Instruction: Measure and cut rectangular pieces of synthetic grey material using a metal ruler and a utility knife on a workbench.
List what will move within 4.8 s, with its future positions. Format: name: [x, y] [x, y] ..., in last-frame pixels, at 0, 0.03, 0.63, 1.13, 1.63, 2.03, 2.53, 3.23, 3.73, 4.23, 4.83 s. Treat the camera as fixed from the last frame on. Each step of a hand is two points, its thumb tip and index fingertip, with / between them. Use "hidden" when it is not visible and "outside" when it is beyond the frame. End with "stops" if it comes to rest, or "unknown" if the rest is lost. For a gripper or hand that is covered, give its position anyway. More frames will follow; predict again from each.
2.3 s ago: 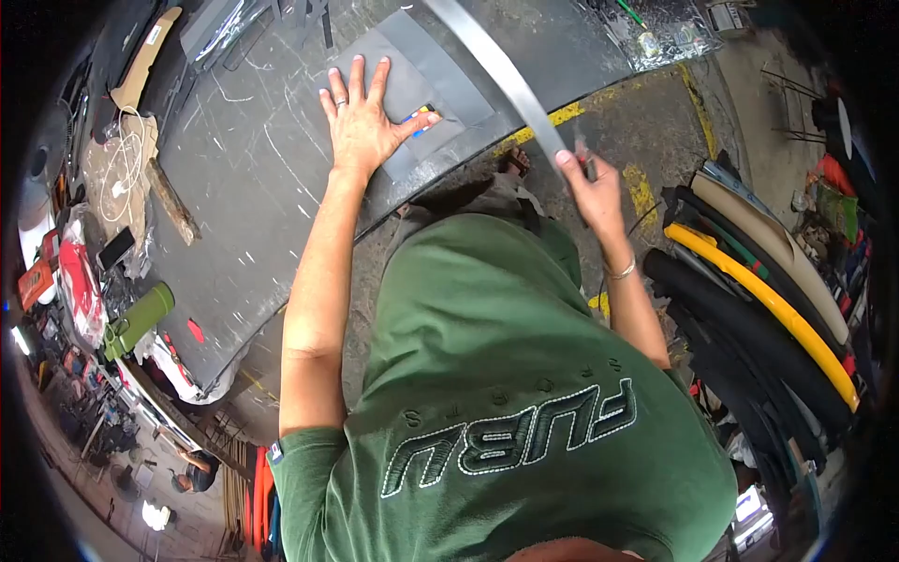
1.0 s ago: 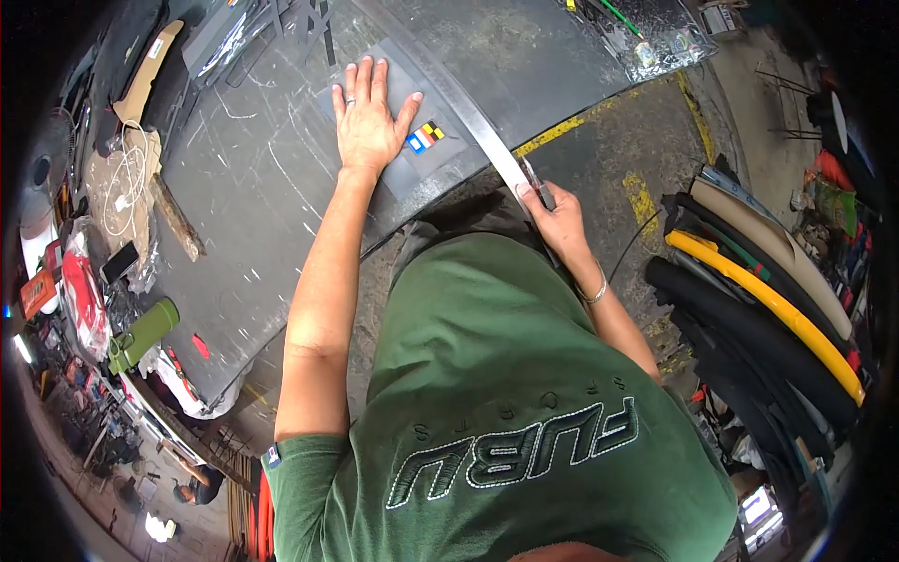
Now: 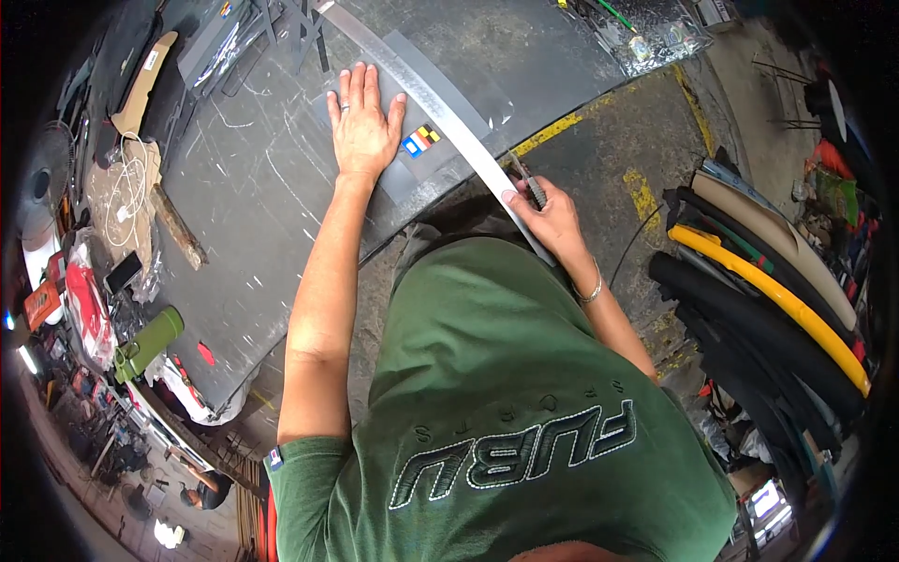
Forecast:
long metal ruler: [449, 126] [449, 126] [528, 83] [503, 88] [498, 92] [472, 110] [457, 125] stops
utility knife: [532, 187] [531, 187] [597, 177] [577, 179] [571, 178] [551, 187] [533, 191] [523, 179] [517, 163] stops
right hand: [514, 190]/[528, 190] [512, 192]/[526, 192] [570, 168]/[571, 177] [555, 169]/[557, 184] [550, 173]/[554, 188] [532, 185]/[537, 195] [515, 190]/[526, 196] [509, 181]/[517, 182] [499, 165]/[505, 170] [498, 161]/[509, 175] [494, 159]/[503, 164]

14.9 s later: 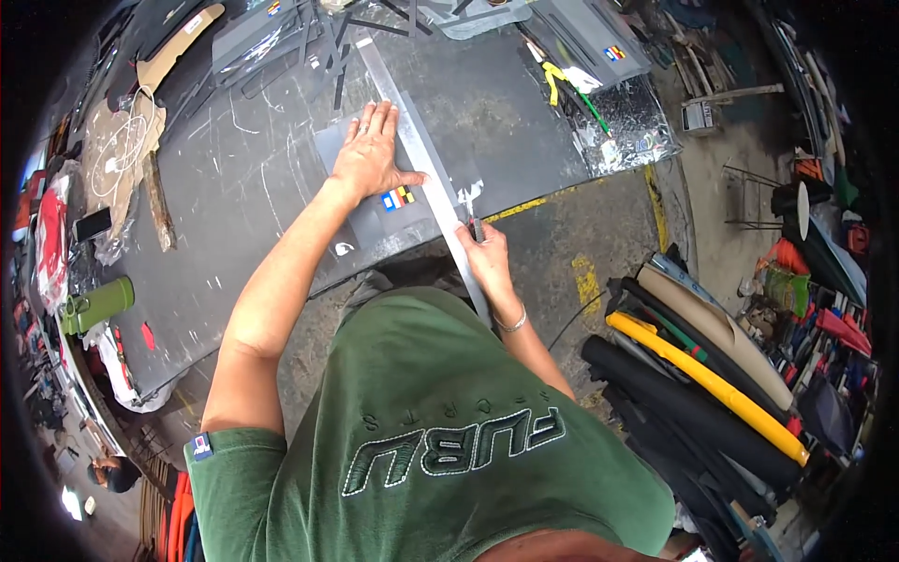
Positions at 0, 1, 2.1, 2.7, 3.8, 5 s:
long metal ruler: [430, 180] [428, 181] [432, 184] hidden [446, 193] [450, 198]
utility knife: [476, 226] [475, 225] [433, 139] [433, 140] [454, 180] [567, 165]
right hand: [462, 225]/[468, 235] [461, 224]/[468, 236] [441, 154]/[439, 122] [442, 154]/[436, 122] [464, 194]/[456, 157] [564, 174]/[571, 151]

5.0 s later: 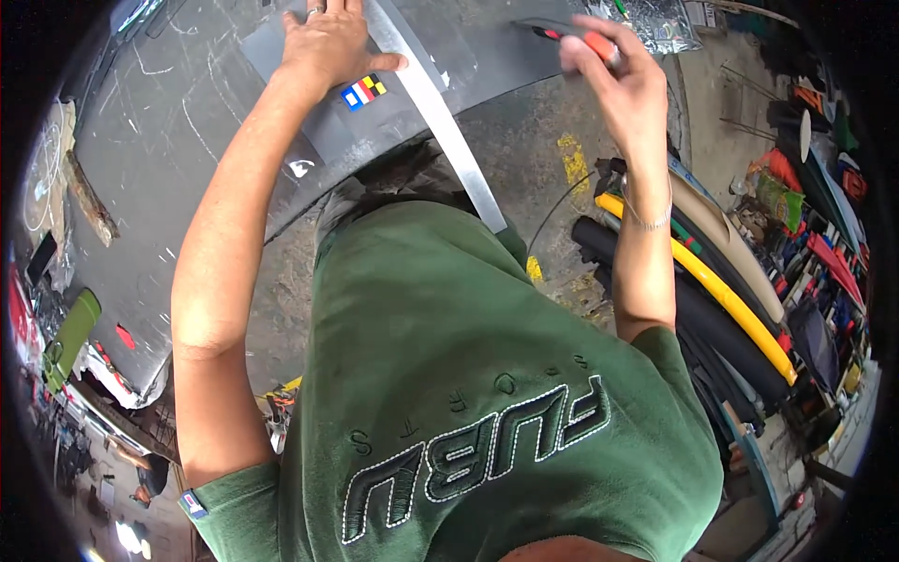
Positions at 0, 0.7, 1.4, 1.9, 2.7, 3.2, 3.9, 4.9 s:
long metal ruler: [420, 84] [412, 89] [412, 91] [383, 105] [403, 61] [408, 65] [617, 59] [618, 77]
utility knife: [579, 39] [413, 45] [409, 50] hidden hidden [519, 132] [610, 182] [605, 197]
left hand: [396, 67]/outside [382, 72]/outside [382, 72]/outside [339, 72]/[284, 15] [403, 60]/outside [401, 59]/outside [321, 124]/[265, 86] unknown
right hand: [577, 50]/[583, 24] outside outside outside unknown

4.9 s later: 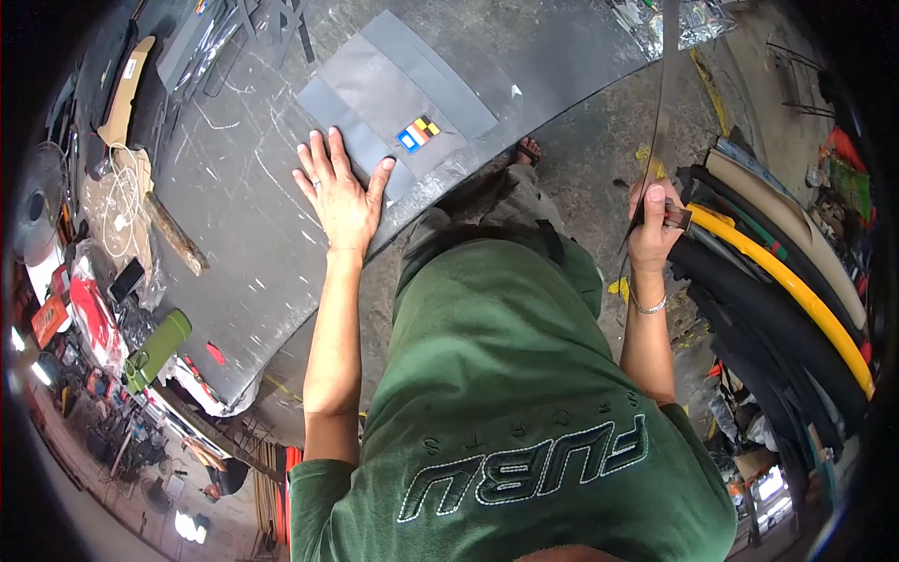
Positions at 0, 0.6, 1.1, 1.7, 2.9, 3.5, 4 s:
long metal ruler: [667, 84] [644, 84] [626, 81] [569, 89] [444, 124] [446, 117] [453, 113]
utility knife: [674, 215] [665, 216] [659, 215] [628, 211] [531, 206] [546, 207] [549, 188]
grey material piece with colourful flag logo: [396, 104] [395, 106] [465, 78] [471, 59] stops
right hand: [657, 185]/[644, 202] [644, 188]/[635, 202] [636, 183]/[629, 203] [600, 185]/[603, 197] [520, 205]/[522, 185] [528, 199]/[535, 190] [529, 181]/[538, 181]

